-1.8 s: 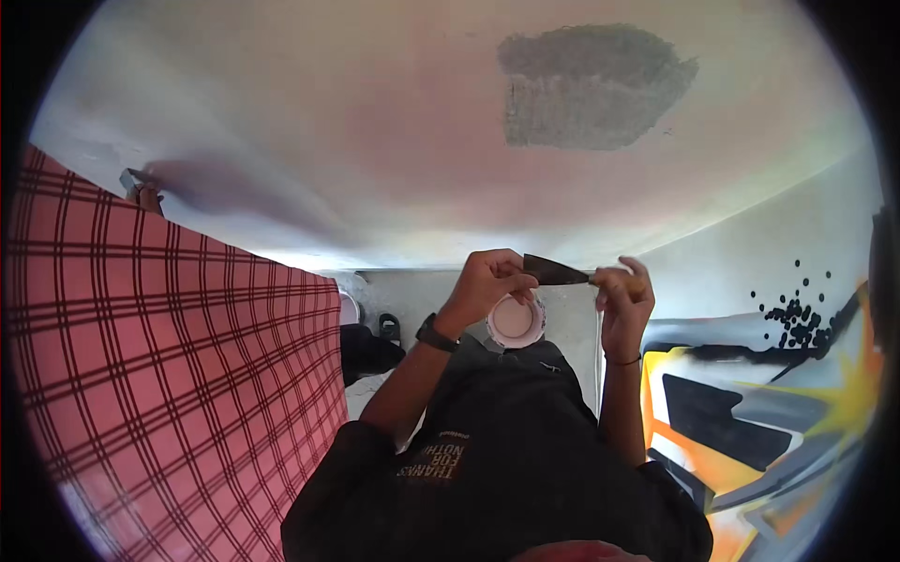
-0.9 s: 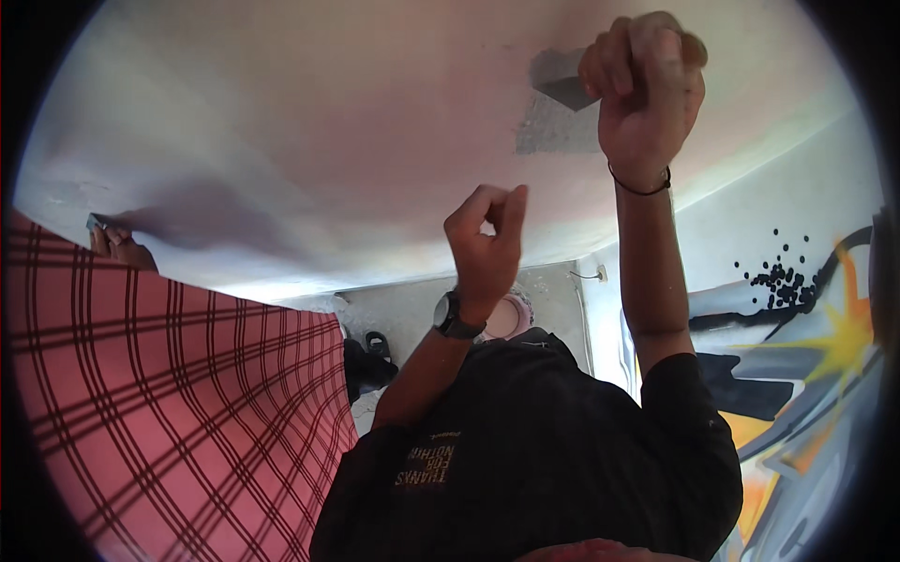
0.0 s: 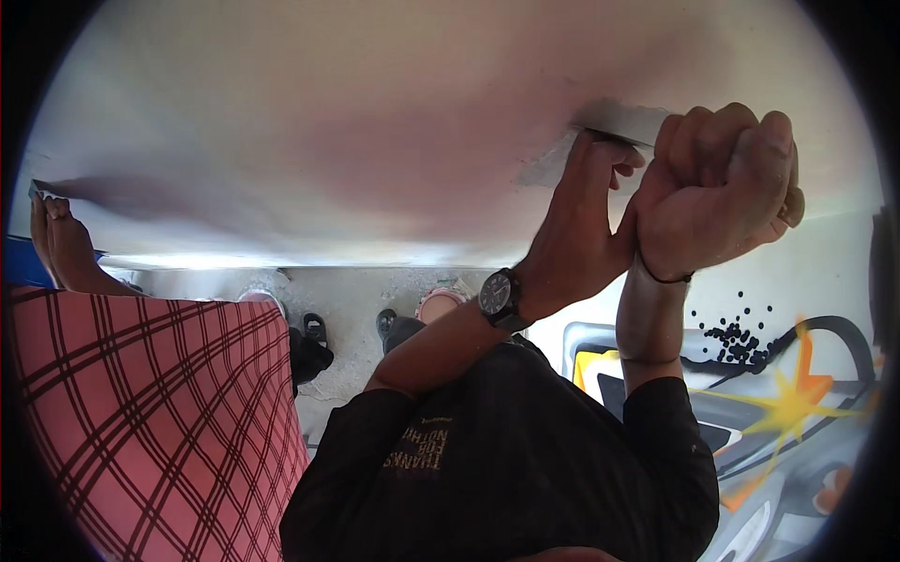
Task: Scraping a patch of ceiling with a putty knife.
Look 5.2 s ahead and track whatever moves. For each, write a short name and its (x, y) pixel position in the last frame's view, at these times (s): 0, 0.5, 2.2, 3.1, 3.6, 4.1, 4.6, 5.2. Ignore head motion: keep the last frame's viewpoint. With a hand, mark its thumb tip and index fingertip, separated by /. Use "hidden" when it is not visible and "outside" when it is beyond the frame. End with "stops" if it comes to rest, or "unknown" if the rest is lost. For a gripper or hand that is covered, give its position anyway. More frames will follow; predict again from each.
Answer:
putty knife with wooden handle: (630, 140) (633, 144) (658, 154) (645, 156) (623, 164) (644, 160) (644, 158) (655, 157)
left hand: (634, 202)/(632, 165) (639, 206)/(634, 170) (653, 216)/(650, 178) (646, 213)/(645, 179) (641, 220)/(639, 186) (652, 217)/(647, 175) (653, 214)/(644, 175) (663, 221)/(659, 180)
right hand: (782, 120)/(731, 171) (766, 99)/(731, 168) (757, 114)/(729, 169) (754, 108)/(715, 158) (729, 113)/(690, 158) (803, 167)/(750, 157) (790, 133)/(759, 162) (780, 116)/(773, 167)

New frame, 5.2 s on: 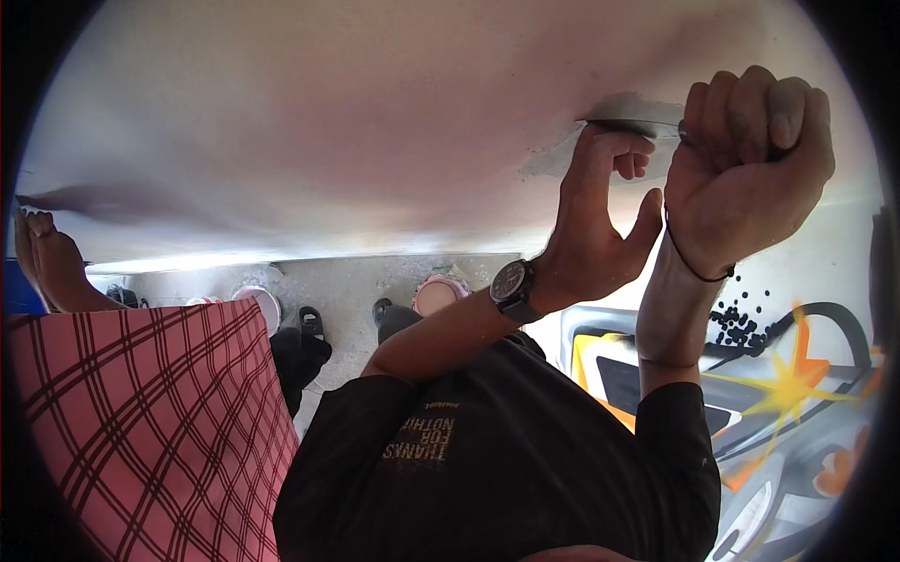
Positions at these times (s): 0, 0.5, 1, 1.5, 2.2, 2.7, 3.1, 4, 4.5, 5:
putty knife with wooden handle: (647, 126) (618, 122) (636, 109) (646, 130) (616, 97) (593, 98) (611, 106) (592, 89) (578, 107) (601, 111)
left hand: (658, 200)/(653, 153) (633, 189)/(627, 149) (636, 184)/(632, 142) (648, 201)/(649, 154) (619, 166)/(614, 127) (612, 163)/(605, 125) (623, 173)/(615, 133) (602, 147)/(599, 115) (597, 158)/(596, 129) (611, 164)/(608, 136)
right hand: (792, 81)/(786, 140) (750, 64)/(737, 119) (746, 70)/(740, 119) (782, 96)/(770, 139) (744, 75)/(732, 123) (741, 63)/(718, 104) (740, 81)/(716, 116) (710, 52)/(686, 89) (720, 94)/(689, 142) (739, 86)/(691, 125)

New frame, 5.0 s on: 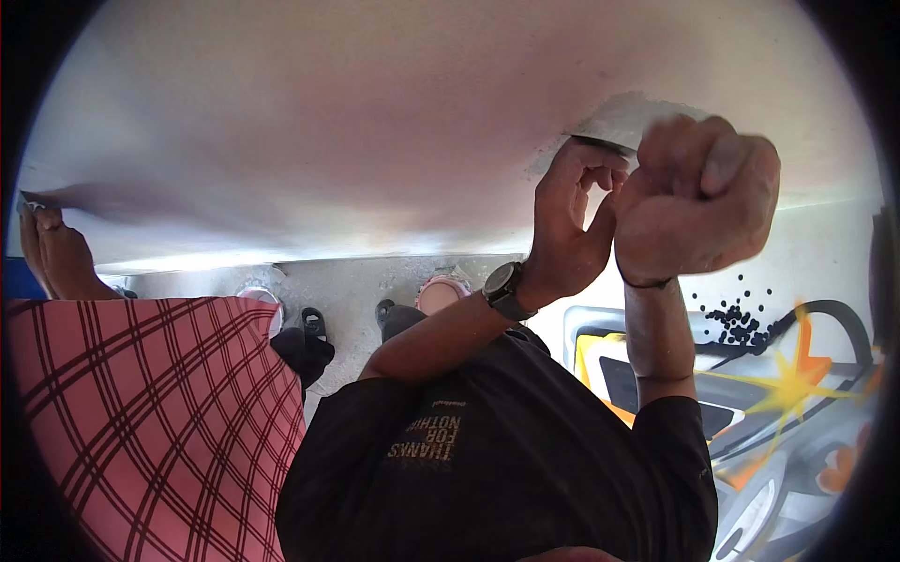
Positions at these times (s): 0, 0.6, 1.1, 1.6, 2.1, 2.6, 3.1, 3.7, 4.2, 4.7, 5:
putty knife with wooden handle: (622, 149) (609, 137) (593, 136) (583, 124) (539, 130) (531, 120) (560, 133) (591, 142) (602, 144) stops
left hand: (624, 195)/(622, 168) (622, 189)/(621, 161) (602, 183)/(603, 157) (589, 184)/(588, 153) (555, 177)/(556, 151) (554, 174)/(550, 149) (572, 181)/(573, 156) (597, 189)/(600, 162) (602, 190)/(606, 166) stops
right hand: (769, 146)/(717, 179) (748, 116)/(707, 155) (727, 124)/(696, 161) (704, 106)/(681, 153) (708, 123)/(652, 164) (656, 81)/(625, 136) (715, 123)/(671, 164) (737, 139)/(697, 176) (744, 154)/(697, 181) (753, 166)/(702, 194) (768, 178)/(716, 209)

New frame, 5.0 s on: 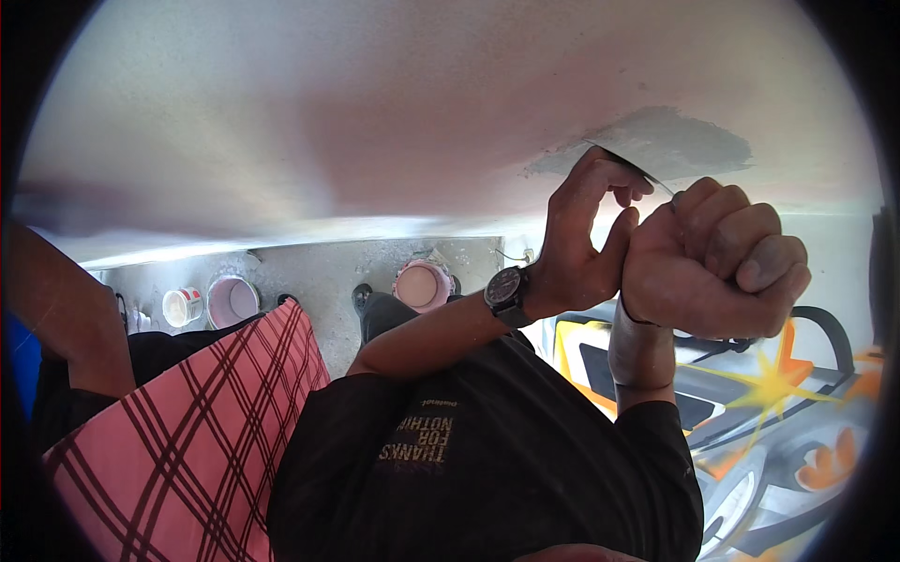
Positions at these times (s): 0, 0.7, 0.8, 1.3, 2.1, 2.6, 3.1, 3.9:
putty knife with wooden handle: (641, 173) (630, 169) (644, 172) (636, 172) (648, 173) (653, 173) (643, 172) (615, 165)
left hand: (632, 213)/(639, 191) (621, 211)/(630, 186) (627, 211)/(636, 186) (620, 208)/(631, 186) (636, 210)/(641, 187) (640, 216)/(646, 189) (632, 211)/(640, 187) (610, 204)/(614, 179)
right hand: (801, 247)/(748, 267) (782, 218)/(736, 235) (789, 230)/(744, 249) (779, 211)/(737, 237) (782, 210)/(748, 233) (778, 203)/(742, 223) (778, 207)/(745, 229) (764, 199)/(722, 225)

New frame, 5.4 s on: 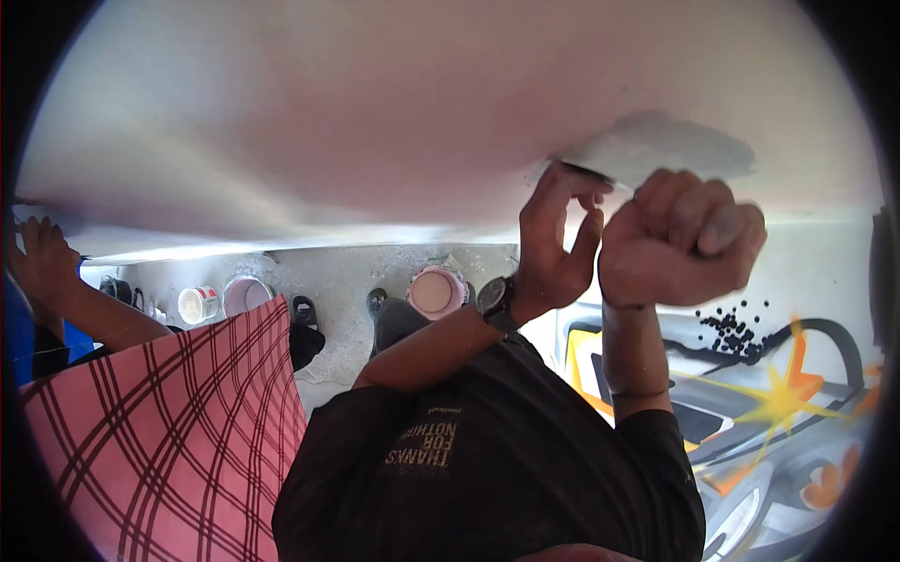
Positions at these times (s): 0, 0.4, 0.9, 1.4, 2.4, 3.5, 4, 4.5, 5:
putty knife with wooden handle: (605, 178) (591, 170) (578, 196) (592, 223) (537, 168) (505, 167) (508, 160) (517, 153) (526, 154)
left hand: (602, 216)/(606, 192) (603, 221)/(600, 193) (533, 234)/(531, 217) (539, 214)/(553, 216) (534, 155)/(542, 184) (494, 147)/(511, 175) (496, 131)/(507, 179) (509, 128)/(517, 173) (521, 129)/(527, 177)
right hand: (754, 221)/(710, 236) (750, 156)/(694, 170) (716, 169)/(667, 205) (676, 270)/(654, 273) (535, 189)/(517, 189) (501, 186)/(484, 194) (502, 178)/(482, 189) (507, 179)/(484, 189) (515, 180)/(491, 193)

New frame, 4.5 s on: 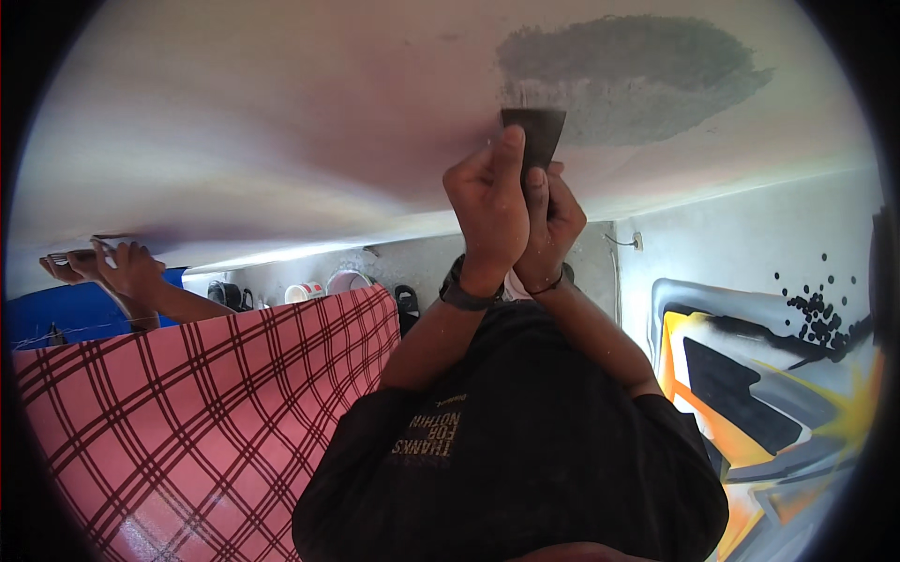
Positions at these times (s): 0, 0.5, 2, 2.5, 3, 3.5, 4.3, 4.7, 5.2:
putty knife with wooden handle: (537, 146) (546, 146) (604, 139) (619, 131) (590, 143) (577, 143) (553, 144) (583, 157) (597, 160)
left hand: (512, 127)/(538, 165) (524, 125)/(549, 168) (592, 120)/(606, 160) (605, 115)/(615, 158) (579, 114)/(590, 162) (559, 119)/(565, 180) (533, 125)/(560, 162) (570, 131)/(590, 178) (587, 129)/(608, 179)
right hand: (536, 172)/(520, 184) (545, 172)/(528, 187) (597, 166)/(579, 180) (609, 163)/(591, 178) (586, 165)/(570, 185) (571, 176)/(554, 186) (540, 214)/(534, 189) (564, 216)/(555, 197) (579, 218)/(573, 194)

